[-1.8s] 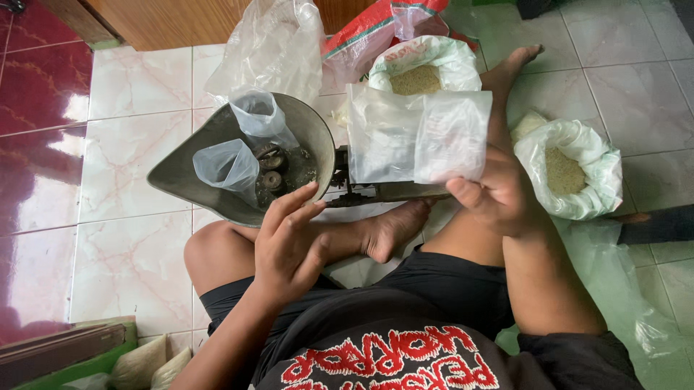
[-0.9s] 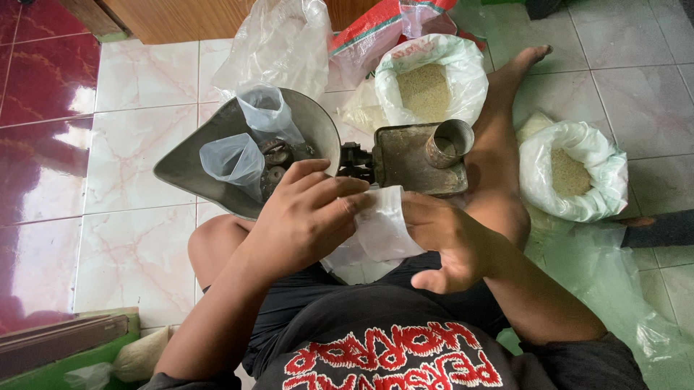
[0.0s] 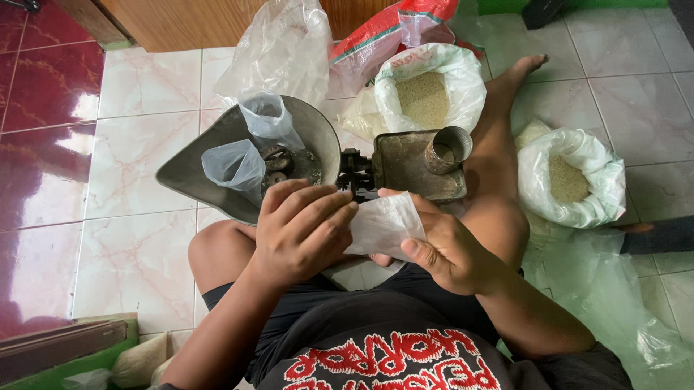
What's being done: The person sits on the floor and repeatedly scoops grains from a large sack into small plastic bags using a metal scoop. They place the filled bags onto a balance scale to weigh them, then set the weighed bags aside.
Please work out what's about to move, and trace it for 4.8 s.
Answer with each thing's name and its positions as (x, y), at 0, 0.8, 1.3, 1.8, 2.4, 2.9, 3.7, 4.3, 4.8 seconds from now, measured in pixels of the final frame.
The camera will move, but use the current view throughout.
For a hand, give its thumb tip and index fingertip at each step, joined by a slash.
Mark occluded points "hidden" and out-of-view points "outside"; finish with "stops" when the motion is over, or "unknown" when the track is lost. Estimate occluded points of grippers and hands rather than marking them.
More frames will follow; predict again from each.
small clear plastic bag: (382, 225) (373, 161) (363, 193) (353, 212) (355, 220) (356, 220) (347, 183) (320, 165) (301, 140)
left hand: (358, 227)/(356, 208) (360, 229)/(359, 205) (354, 228)/(348, 225) (346, 239)/(342, 239) (339, 233)/(346, 251) (350, 247)/(341, 251) (311, 252)/(317, 245) (303, 200)/(289, 207) (273, 146)/(276, 153)
right hand: (407, 241)/(388, 257) (412, 194)/(393, 224) (394, 224)/(387, 245) (360, 250)/(374, 258) (369, 245)/(389, 261) (378, 241)/(381, 267) (359, 225)/(373, 215) (338, 196)/(339, 182) (383, 238)/(369, 217)

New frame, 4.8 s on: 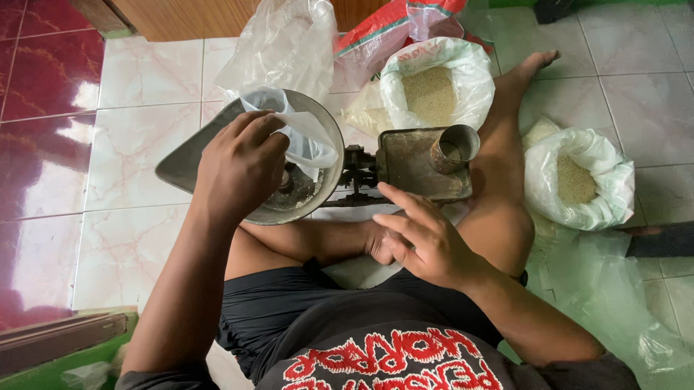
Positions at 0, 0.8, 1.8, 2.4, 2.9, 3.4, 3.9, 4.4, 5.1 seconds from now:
small clear plastic bag: hidden hidden (593, 239) (420, 242) (432, 247) (399, 257) (390, 247) (388, 244) (380, 251)
left hand: (275, 143)/(278, 150) (292, 193)/(301, 191) (372, 263)/(381, 263) (379, 217)/(364, 162) (341, 228)/(343, 236) (373, 269)/(370, 237) (374, 264)/(366, 255) (358, 259)/(353, 255) (379, 280)/(375, 259)
right hand: (387, 241)/(372, 218) (540, 228)/(539, 222) (621, 231)/(625, 229) (448, 230)/(447, 224) (481, 236)/(477, 217) (412, 238)/(411, 229) (407, 242)/(408, 219) (421, 234)/(423, 210) (384, 265)/(382, 243)

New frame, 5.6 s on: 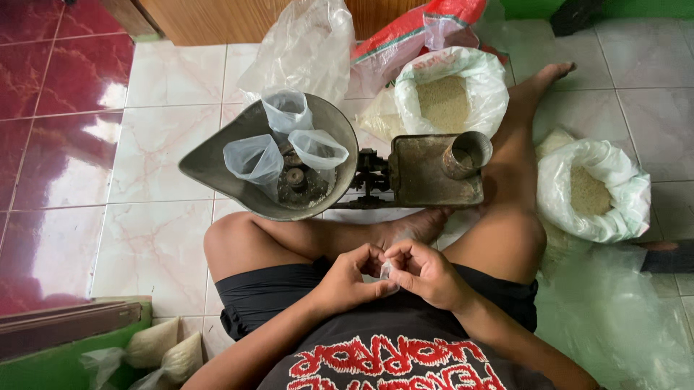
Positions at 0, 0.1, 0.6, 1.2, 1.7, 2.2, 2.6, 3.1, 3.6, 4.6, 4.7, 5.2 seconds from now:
small clear plastic bag: (388, 269) (389, 272) (394, 260) (397, 254) (374, 240) (401, 259) (411, 234) (419, 195) (418, 193) (405, 202) stops
left hand: (394, 287)/(386, 266) (387, 279)/(387, 268) (380, 282)/(382, 267) (375, 271)/(384, 264) (368, 254)/(369, 243) (386, 245)/(384, 256) (391, 210)/(399, 215) (386, 195)/(398, 186) (388, 212)/(397, 215) (385, 183)/(391, 182) (381, 179)/(389, 176) (401, 211)/(385, 160)
right hand: (391, 274)/(387, 260) (394, 273)/(390, 261) (410, 258)/(410, 241) (409, 259)/(408, 246) (385, 265)/(389, 260) (416, 228)/(409, 246) (447, 218)/(450, 204) (444, 190)/(461, 183) (451, 191)/(461, 187) (433, 185)/(441, 181) (441, 183)/(443, 181) (414, 200)/(429, 179)

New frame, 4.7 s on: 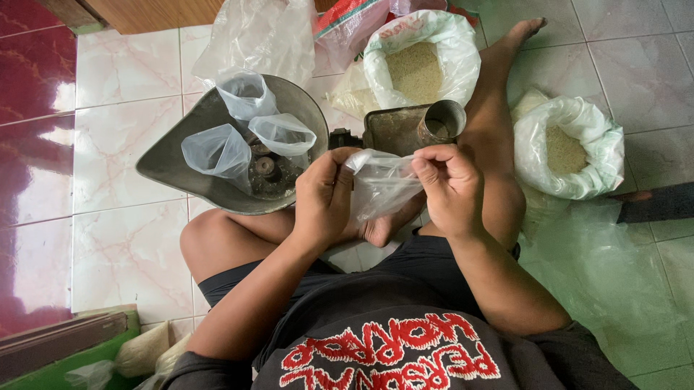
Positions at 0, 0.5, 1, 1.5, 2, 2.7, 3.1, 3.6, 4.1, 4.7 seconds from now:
small clear plastic bag: (382, 182) (378, 185) (391, 173) (387, 180) (379, 173) (375, 175) (364, 182) (376, 174) (370, 173) (389, 117)
left hand: (351, 160)/(360, 156) (376, 191)/(354, 139) (356, 181)/(348, 143) (366, 193)/(355, 187) (365, 203)/(357, 193) (354, 186)/(345, 192) (340, 184)/(331, 192) (372, 207)/(372, 206) (349, 184)/(331, 197) (371, 147)/(354, 51)
right hand: (415, 158)/(417, 155) (388, 178)/(403, 155) (423, 152)/(429, 154) (391, 204)/(429, 153) (410, 174)/(402, 163) (394, 184)/(387, 187) (389, 210)/(388, 210) (400, 197)/(405, 199) (408, 183)/(408, 187) (436, 109)/(413, 120)

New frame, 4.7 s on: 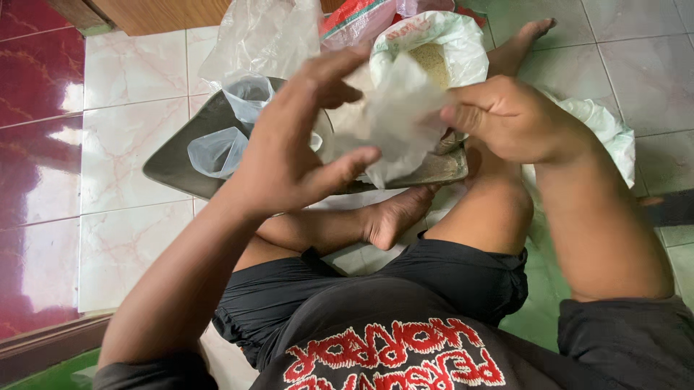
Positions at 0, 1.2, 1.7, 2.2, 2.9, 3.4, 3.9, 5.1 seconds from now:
small clear plastic bag: (396, 121) (407, 119) (376, 137) (360, 159) (362, 172) (358, 216) (355, 280) (357, 220)
left hand: (378, 153)/(362, 56) (342, 164)/(345, 167) (321, 154)/(319, 155) (295, 150)/(300, 151) (293, 152)/(294, 157) (350, 241)/(360, 202) (366, 279)/(361, 244) (347, 241)/(344, 249)
right hand: (444, 113)/(420, 124) (502, 88)/(483, 33) (396, 163)/(394, 127) (396, 171)/(397, 137) (387, 181)/(387, 172) (387, 232)/(388, 235) (399, 282)/(406, 291) (364, 243)/(373, 226)

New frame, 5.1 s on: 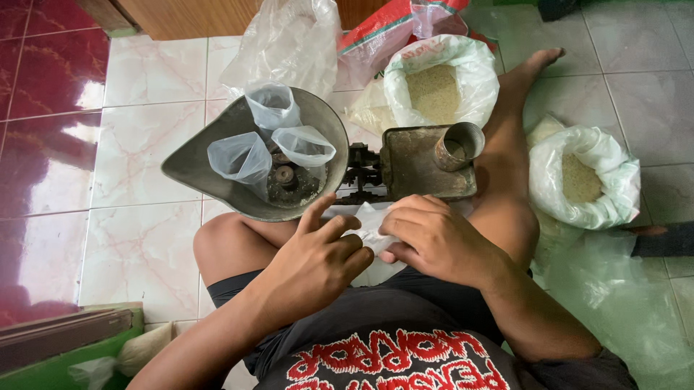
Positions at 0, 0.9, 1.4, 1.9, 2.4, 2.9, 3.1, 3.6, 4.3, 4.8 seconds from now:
small clear plastic bag: (304, 147) (304, 147) (289, 154) (304, 141) (309, 135) (296, 149) stops
small clear plastic bag: (371, 227) (280, 199) (268, 198) (274, 195) (292, 191) (281, 189) stops
left hand: (360, 248)/(357, 255) (280, 229)/(264, 225) (254, 228)/(244, 233) (259, 221)/(250, 229) (292, 218)/(278, 201) (285, 206)/(270, 190) (292, 208)/(278, 193) (349, 250)/(342, 248) (344, 258)/(346, 258) (346, 259)/(348, 256)
right hand: (376, 251)/(385, 235) (307, 229)/(310, 208) (314, 177)/(310, 176) (323, 146)/(333, 145) (321, 141)/(328, 123) (329, 161)/(336, 139) (357, 191)/(359, 164) (483, 238)/(489, 225) (524, 297)/(535, 284) (545, 284)/(576, 274)

